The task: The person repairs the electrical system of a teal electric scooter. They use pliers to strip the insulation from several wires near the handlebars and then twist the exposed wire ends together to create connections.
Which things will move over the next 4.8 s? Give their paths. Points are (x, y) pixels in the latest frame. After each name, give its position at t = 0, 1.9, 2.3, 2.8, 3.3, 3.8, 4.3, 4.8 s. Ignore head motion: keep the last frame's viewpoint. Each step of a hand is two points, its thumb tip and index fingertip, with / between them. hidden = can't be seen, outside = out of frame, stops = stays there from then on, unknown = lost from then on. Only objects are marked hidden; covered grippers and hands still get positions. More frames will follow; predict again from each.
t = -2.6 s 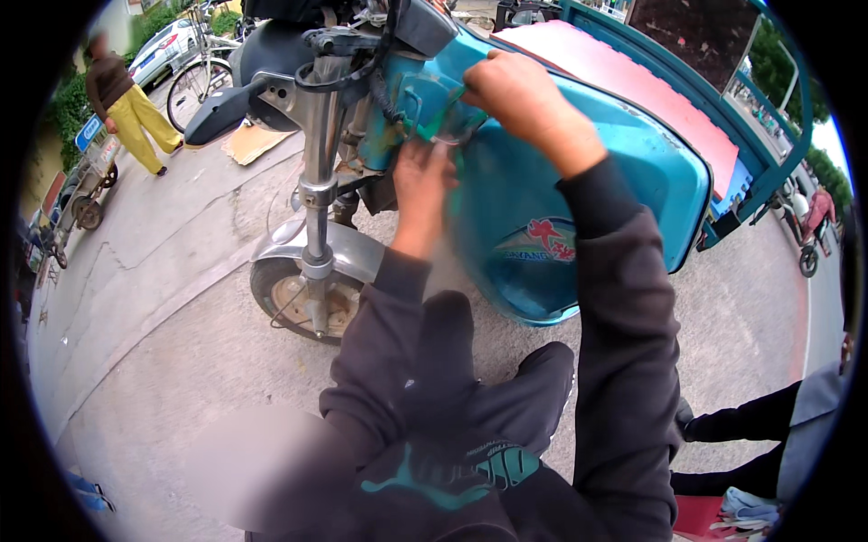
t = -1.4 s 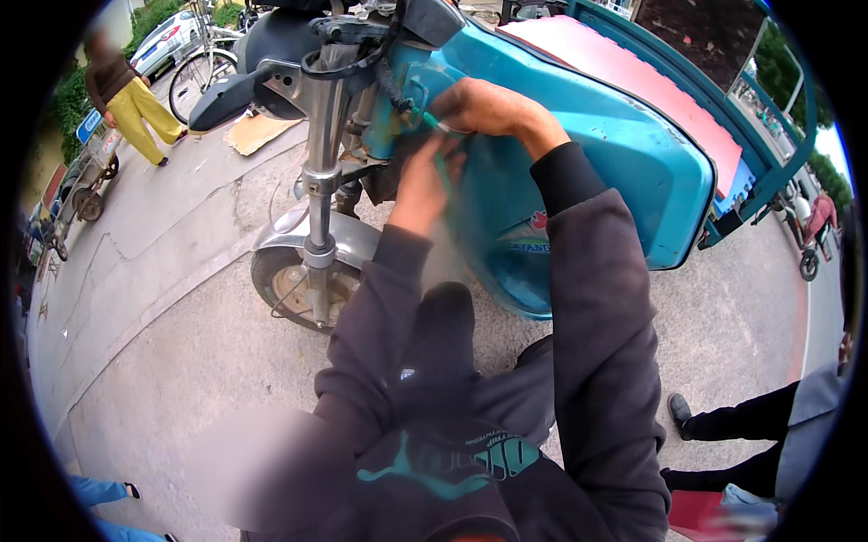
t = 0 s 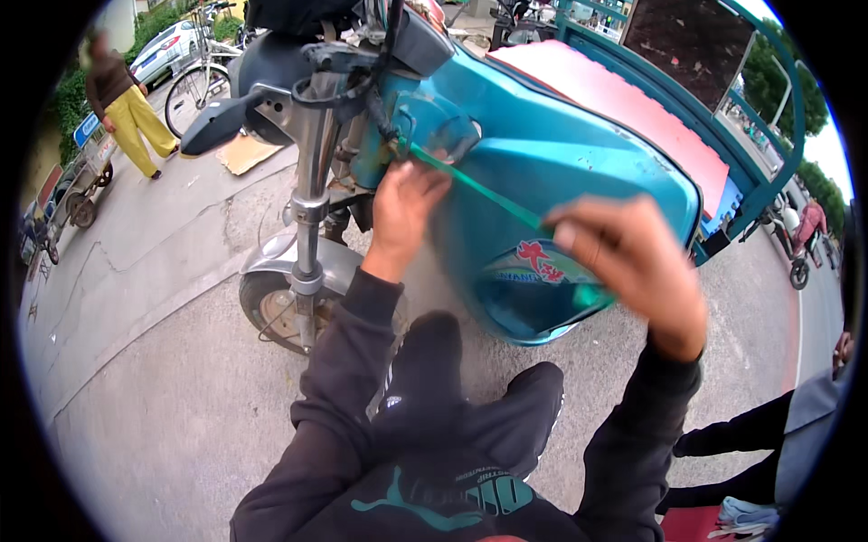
green tape strip: (502, 202) (425, 133) (443, 229) (430, 222) (453, 240) (444, 154) (491, 201) (430, 239)
bundle of colored wires: (437, 157) (446, 156) (437, 150) (429, 148) (422, 143) (413, 142) (428, 146) (432, 153)
left hand: (401, 165)/(422, 155) (430, 151)/(432, 146) (428, 154)/(430, 147) (410, 157)/(429, 149) (421, 155)/(438, 151) (425, 151)/(429, 141) (433, 150)/(434, 142) (410, 168)/(424, 153)
right hand: (552, 241)/(547, 233) (477, 111)/(489, 131) (468, 315)/(465, 277) (453, 133)/(453, 121) (432, 133)/(428, 125) (446, 173)/(448, 173) (468, 249)/(482, 246) (443, 321)/(446, 307)

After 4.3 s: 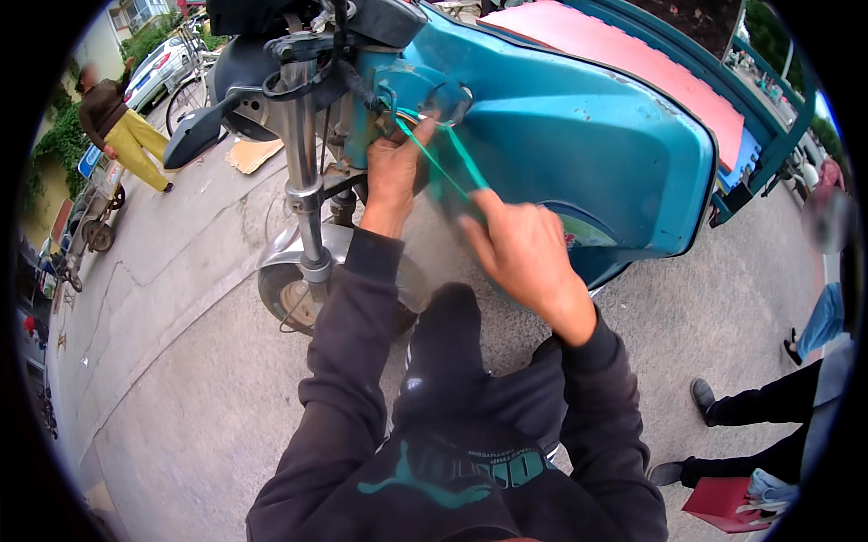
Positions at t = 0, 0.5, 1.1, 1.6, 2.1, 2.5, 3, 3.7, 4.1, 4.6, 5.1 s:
green tape strip: (464, 165) (432, 214) (401, 251) (417, 210) (380, 196) (363, 411) (333, 415) (272, 422) hidden hidden hidden
bundle of colored wires: (423, 119) (428, 126) (402, 123) (401, 118) (411, 125) (427, 120) (436, 116) (426, 116) (416, 116) (425, 121) (416, 124)
left hand: (428, 122)/(430, 114) (405, 144)/(420, 126) (408, 140)/(423, 135) (435, 123)/(446, 127) (411, 222)/(401, 203) (378, 437)/(376, 432) (211, 125)/(211, 103) (391, 236)/(387, 217) (423, 128)/(424, 121) (413, 121)/(419, 116) (407, 125)/(418, 114)
right hand: (473, 220)/(488, 216) (461, 297)/(463, 282) (410, 113)/(402, 105) (412, 109)/(410, 109) (419, 104)/(421, 100) (436, 129)/(442, 122) (444, 127)/(451, 123) (435, 114)/(432, 106) (439, 106)/(432, 95) (495, 136)/(491, 113) (440, 135)/(441, 125)

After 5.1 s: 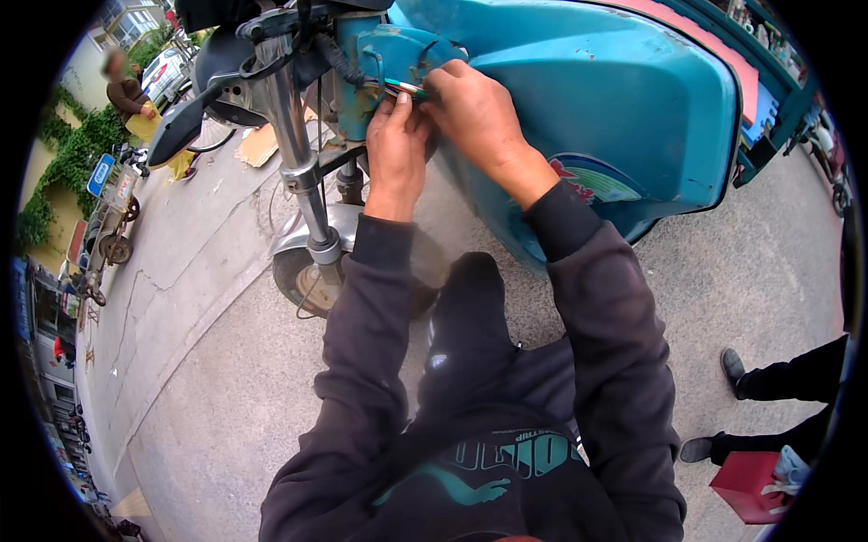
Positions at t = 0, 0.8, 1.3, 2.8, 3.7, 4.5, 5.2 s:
left hand: (399, 92)/(410, 80) (415, 79)/(416, 78) (410, 80)/(410, 84) (401, 88)/(404, 90) (363, 84)/(356, 86) (383, 80)/(365, 79) (365, 74)/(359, 84)
right hand: (434, 98)/(435, 88) (434, 63)/(435, 70) (444, 59)/(450, 68) (431, 68)/(435, 67) (418, 74)/(415, 69) (425, 63)/(430, 62) (427, 71)/(427, 66)

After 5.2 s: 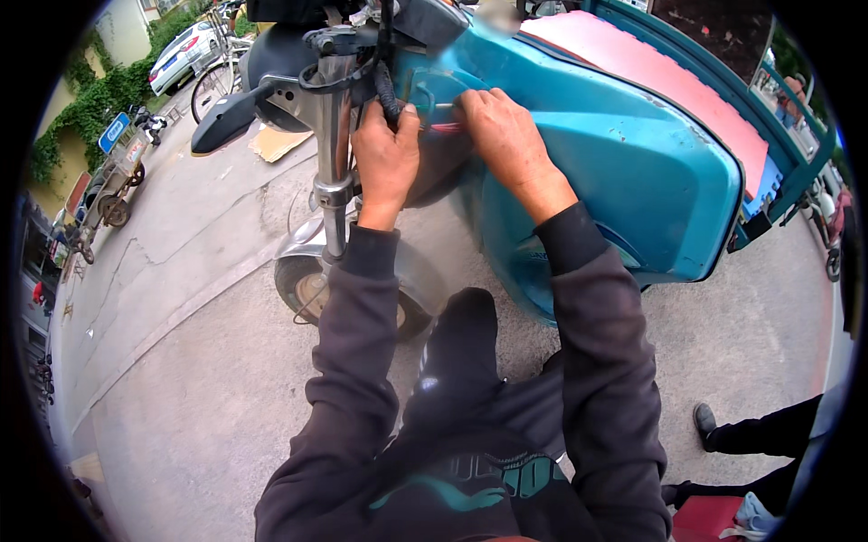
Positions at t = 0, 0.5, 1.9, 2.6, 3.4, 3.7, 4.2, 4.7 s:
bundle of colored wires: (441, 122) (441, 124) (459, 128) (469, 142) (457, 121) (454, 124) (453, 124) (464, 126)
left hand: (411, 107)/(402, 113) (409, 107)/(403, 116) (452, 100)/(462, 94) (488, 120)/(462, 111) (474, 95)/(461, 111) (484, 118)/(461, 110) (471, 111)/(460, 111) (472, 112)/(455, 119)
right hand: (467, 115)/(468, 110) (471, 119)/(476, 119) (458, 161)/(455, 141) (463, 177)/(463, 172) (478, 124)/(464, 127) (474, 124)/(464, 126) (470, 128)/(464, 127) (472, 142)/(459, 150)

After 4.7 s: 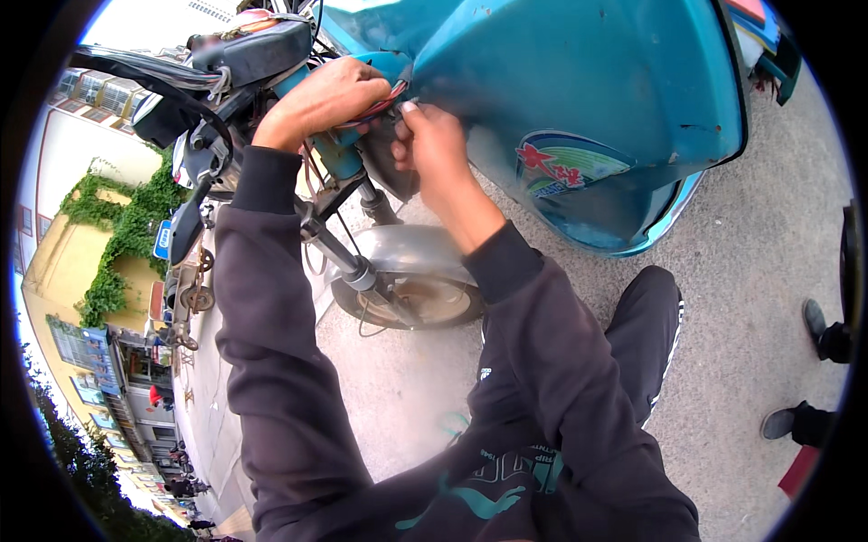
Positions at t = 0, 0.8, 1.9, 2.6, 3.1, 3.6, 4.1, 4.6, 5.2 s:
bundle of colored wires: (387, 103) (377, 107) (378, 102) (377, 108) (362, 114) (366, 105) (364, 106) (369, 107) (375, 107)
left hand: (380, 87)/(376, 101) (377, 68)/(380, 72) (345, 85)/(343, 77) (371, 141)/(365, 135) (373, 122)/(374, 115) stops
right hand: (406, 111)/(398, 127) (393, 108)/(385, 112) (393, 113)/(386, 114) (396, 116)/(388, 122) (383, 112)/(373, 108) (380, 91)/(387, 89) (369, 106)/(381, 100) (381, 102)/(390, 101) (390, 92)/(385, 88)

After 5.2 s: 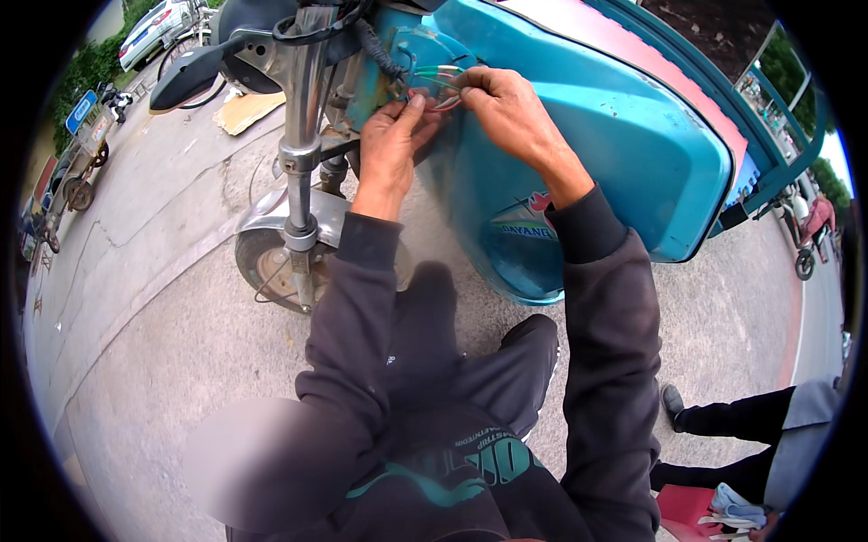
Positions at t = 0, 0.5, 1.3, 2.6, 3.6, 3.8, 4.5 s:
bundle of colored wires: (435, 89) (437, 88) (436, 88) (432, 89) (443, 96) (442, 89) (469, 87)
left hand: (420, 96)/(423, 93) (422, 99)/(428, 96) (421, 98)/(426, 97) (422, 100)/(427, 98) (418, 104)/(429, 108) (425, 108)/(436, 109) (453, 100)/(462, 101)
right hand: (472, 90)/(458, 82) (472, 95)/(457, 88) (464, 101)/(463, 97) (467, 109)/(454, 100) (464, 122)/(466, 108) (469, 100)/(473, 92) (473, 109)/(469, 94)

